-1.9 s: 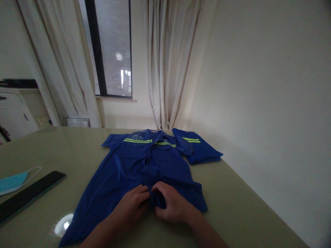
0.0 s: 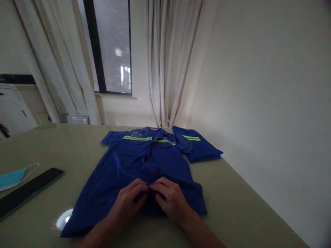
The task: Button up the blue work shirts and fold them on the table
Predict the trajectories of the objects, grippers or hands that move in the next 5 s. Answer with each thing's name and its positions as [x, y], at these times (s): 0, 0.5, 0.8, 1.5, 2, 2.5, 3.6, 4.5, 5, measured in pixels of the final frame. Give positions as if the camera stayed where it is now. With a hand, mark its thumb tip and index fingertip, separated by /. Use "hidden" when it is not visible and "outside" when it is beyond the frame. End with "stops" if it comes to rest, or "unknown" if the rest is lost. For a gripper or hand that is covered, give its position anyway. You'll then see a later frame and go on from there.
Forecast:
left hand: [144, 192]/[148, 192] [143, 192]/[148, 193] [145, 193]/[148, 194] [148, 187]/[146, 190] [149, 190]/[144, 197] [147, 210]/[151, 214] [146, 193]/[148, 196] [145, 193]/[156, 180] [146, 191]/[150, 189]
right hand: [157, 193]/[147, 189] [153, 190]/[151, 190] [155, 192]/[151, 192] [153, 194]/[149, 195] [149, 199]/[150, 195] [150, 195]/[152, 196] [155, 197]/[155, 192] [154, 190]/[158, 173] [154, 185]/[154, 187]

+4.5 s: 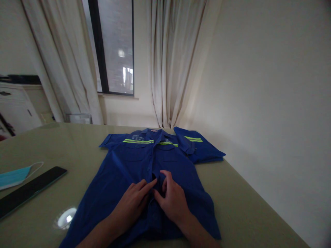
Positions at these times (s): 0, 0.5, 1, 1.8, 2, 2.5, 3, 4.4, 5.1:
left hand: [147, 194]/[157, 180] [147, 191]/[152, 189] [148, 185]/[149, 188] [147, 189]/[150, 186] [147, 190]/[150, 188] stops
right hand: [155, 191]/[159, 174] [156, 186]/[156, 188] [154, 191]/[151, 188] [155, 190]/[152, 189] [153, 189]/[152, 188] [151, 183]/[151, 186] [150, 189]/[152, 189] [153, 190]/[151, 190] [154, 189]/[154, 189]

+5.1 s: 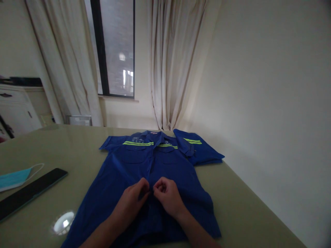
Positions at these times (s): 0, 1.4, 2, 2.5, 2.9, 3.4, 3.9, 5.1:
blue short-sleeved work shirt: [149, 174] [150, 181] [150, 181] [150, 182] [151, 181] [150, 182] [151, 184] [149, 192]
left hand: [148, 192]/[148, 191] [147, 174]/[147, 174] [150, 173]/[152, 175] [149, 175]/[152, 175] [152, 172]/[151, 171] [149, 179]/[154, 176] [145, 177]/[147, 166] [148, 174]/[152, 172]
right hand: [154, 190]/[154, 191] [158, 178]/[156, 177] [155, 174]/[154, 173] [153, 174]/[150, 176] stops

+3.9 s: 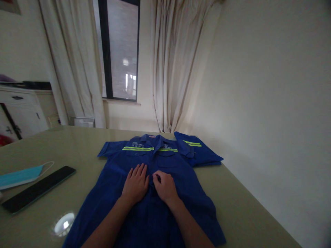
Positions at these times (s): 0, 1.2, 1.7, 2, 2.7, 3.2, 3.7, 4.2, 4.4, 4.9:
blue short-sleeved work shirt: [152, 184] [150, 191] [151, 192] [150, 193] [151, 193] [152, 192] [151, 193] [152, 193] [152, 193] [150, 198]
left hand: [147, 177]/[148, 167] [149, 175]/[153, 172] [149, 174]/[155, 171] [148, 172]/[152, 173] [149, 174]/[154, 173] [151, 170]/[154, 170] [149, 172]/[152, 173] [150, 169]/[153, 169] [151, 172]/[154, 171] [149, 175]/[150, 169]
right hand: [154, 176]/[151, 178] [154, 176]/[152, 177] [154, 172]/[150, 177] [152, 174]/[151, 175] [153, 175]/[152, 176] [154, 173]/[153, 174] [151, 177]/[151, 177] [153, 169]/[153, 171] [154, 169]/[153, 171] [154, 169]/[154, 177]

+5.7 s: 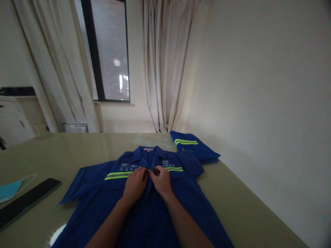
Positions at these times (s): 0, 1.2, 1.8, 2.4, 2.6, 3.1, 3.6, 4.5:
blue short-sleeved work shirt: [148, 208] [147, 209] [148, 210] [146, 217] [145, 219] [145, 208] [145, 208] hidden
left hand: [146, 175]/[148, 174] [145, 172]/[147, 170] [145, 174]/[147, 175] [142, 180]/[144, 169] [141, 179]/[144, 169] [145, 171]/[144, 163] [143, 168]/[143, 165] unknown
right hand: [151, 172]/[152, 174] [150, 174]/[149, 174] [152, 171]/[149, 173] [147, 174]/[147, 180] [167, 165]/[167, 166] [190, 164]/[190, 164] [163, 176]/[167, 168] [163, 178]/[167, 167]

